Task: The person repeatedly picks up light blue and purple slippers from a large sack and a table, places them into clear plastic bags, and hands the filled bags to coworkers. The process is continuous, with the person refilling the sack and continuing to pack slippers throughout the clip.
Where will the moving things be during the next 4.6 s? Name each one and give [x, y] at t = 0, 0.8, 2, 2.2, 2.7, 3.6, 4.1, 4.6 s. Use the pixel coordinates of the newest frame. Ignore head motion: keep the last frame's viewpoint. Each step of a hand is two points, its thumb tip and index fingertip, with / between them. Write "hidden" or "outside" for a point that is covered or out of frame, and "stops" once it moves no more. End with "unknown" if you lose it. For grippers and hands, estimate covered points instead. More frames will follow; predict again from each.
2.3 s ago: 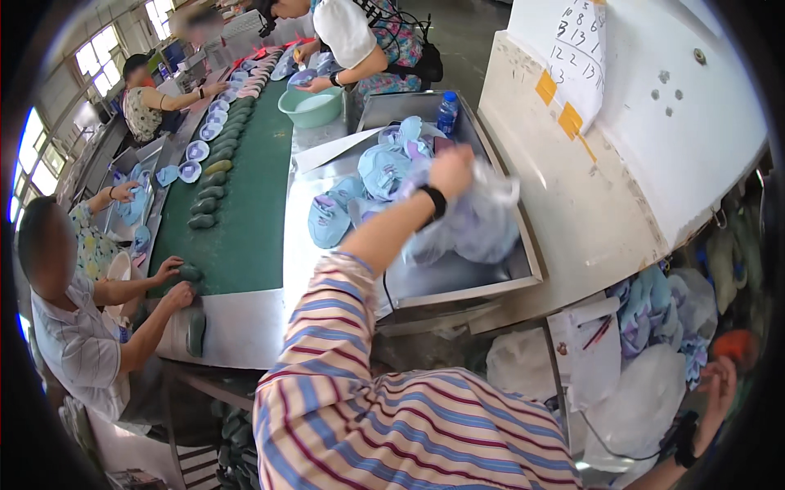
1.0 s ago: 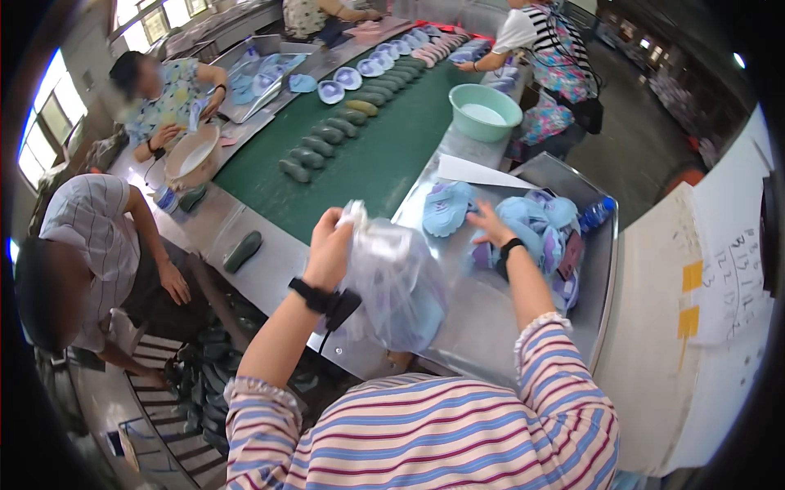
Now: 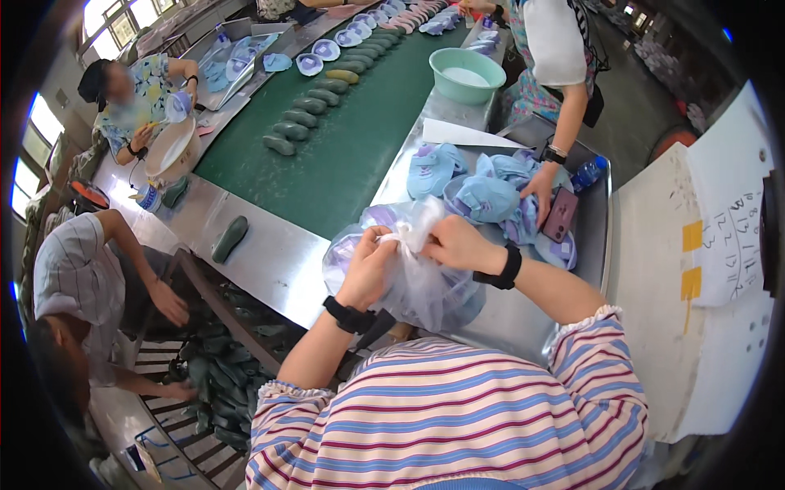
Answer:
clear plastic bag of slipper uppers: [407, 269] [375, 229] [373, 248] [385, 245] [394, 250] [395, 250] [406, 262] [413, 262]
left hand: [387, 237]/[388, 235] [232, 247]/[233, 257] [287, 184]/[293, 192] [260, 187]/[252, 190] [358, 340]/[360, 331] [365, 261]/[368, 218] [354, 223]/[365, 225] [334, 280]/[352, 274]
right hand: [423, 248]/[427, 241] [479, 166]/[485, 165] [451, 218]/[436, 206] [481, 287]/[475, 288] [469, 218]/[472, 186] [442, 201]/[445, 174] [454, 214]/[444, 176] [499, 256]/[489, 230]

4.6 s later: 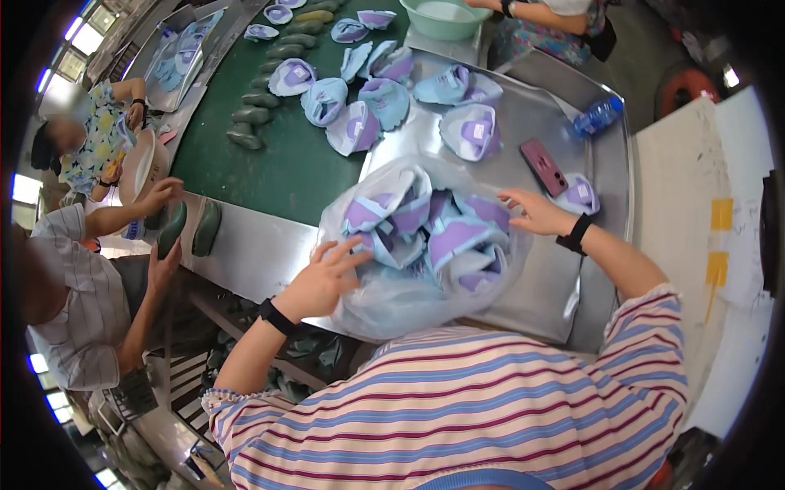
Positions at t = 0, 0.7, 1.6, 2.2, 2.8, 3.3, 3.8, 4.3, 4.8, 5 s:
clear plastic bag of slipper uppers: [420, 247] [418, 272] stops
light blue and purple slipper upper: hidden hidden [336, 144] [336, 150] [365, 178] [375, 145] [489, 162] [485, 153] [480, 145] [480, 145]
light blue and purple slipper upper: hidden hidden [382, 240] [476, 150] [430, 156] [492, 153] [589, 146] [513, 177] [527, 233] [459, 247]
light blue and purple slipper upper: hidden hidden hidden hidden hidden hidden hidden [469, 284] [396, 254] [354, 241]
left hand: [336, 288]/[354, 279] [403, 243]/[417, 209] [328, 243]/[307, 211] [319, 213]/[311, 203] [357, 221]/[320, 168] [358, 197]/[361, 170] [464, 186]/[466, 150] [454, 289]/[474, 250] [373, 259]/[370, 265] [357, 264]/[336, 269]
right hand: [514, 225]/[501, 195] [607, 268]/[586, 221] [411, 269]/[398, 180] [485, 162]/[458, 144] [438, 188]/[433, 158] [486, 186]/[486, 154] [604, 159]/[590, 146] [551, 175]/[528, 168] [552, 208]/[525, 201] [501, 222]/[471, 210]

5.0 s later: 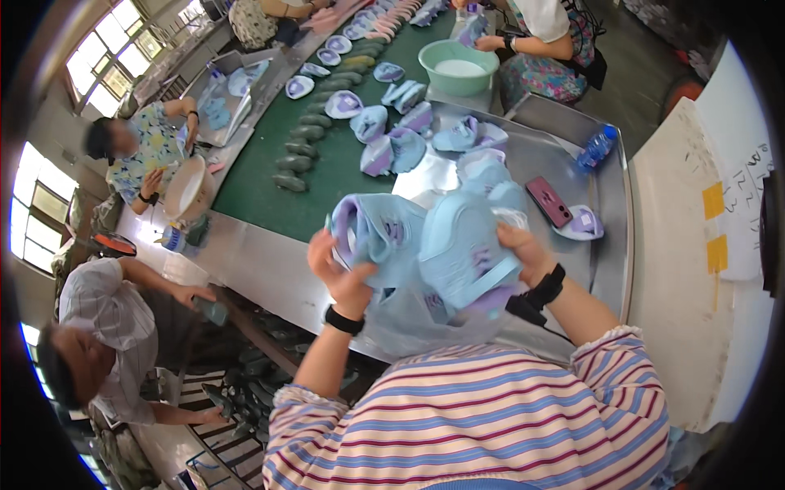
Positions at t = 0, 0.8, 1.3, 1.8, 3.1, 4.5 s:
light blue and purple slipper upper: [464, 251] [403, 240] [397, 191] [407, 238] [247, 161] [254, 145]
light blue and purple slipper upper: [375, 238] [429, 269] [436, 280] [464, 262] [261, 176] [230, 179]
left hand: [377, 261]/[359, 255] [378, 235]/[396, 218] [364, 213]/[382, 202] [408, 200]/[412, 203] [238, 170]/[236, 172] [458, 270]/[476, 257]
right hand: [497, 227]/[473, 221] [459, 248]/[454, 238] [478, 267]/[470, 254] [486, 244]/[479, 232] [442, 195]/[439, 195] [475, 255]/[472, 232]

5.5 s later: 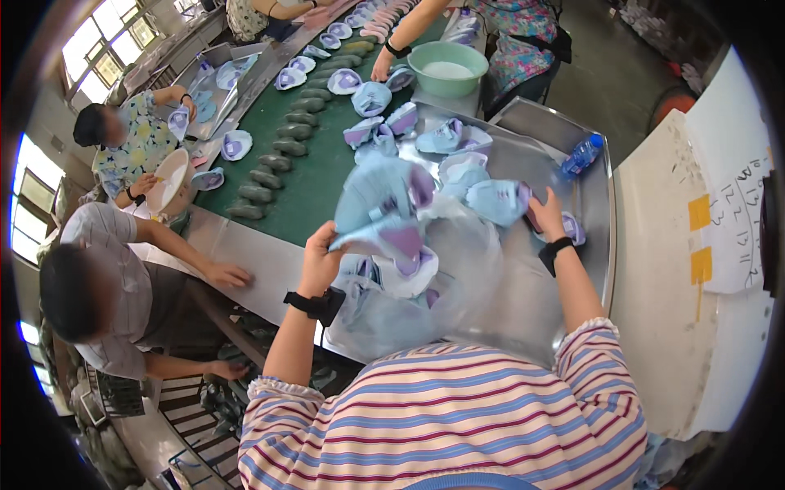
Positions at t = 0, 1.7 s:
light blue and purple slipper upper: [380, 206] [394, 162]
left hand: [349, 244]/[350, 232] [388, 190]/[388, 151]
right hand: [528, 194]/[533, 181] [512, 176]/[517, 168]

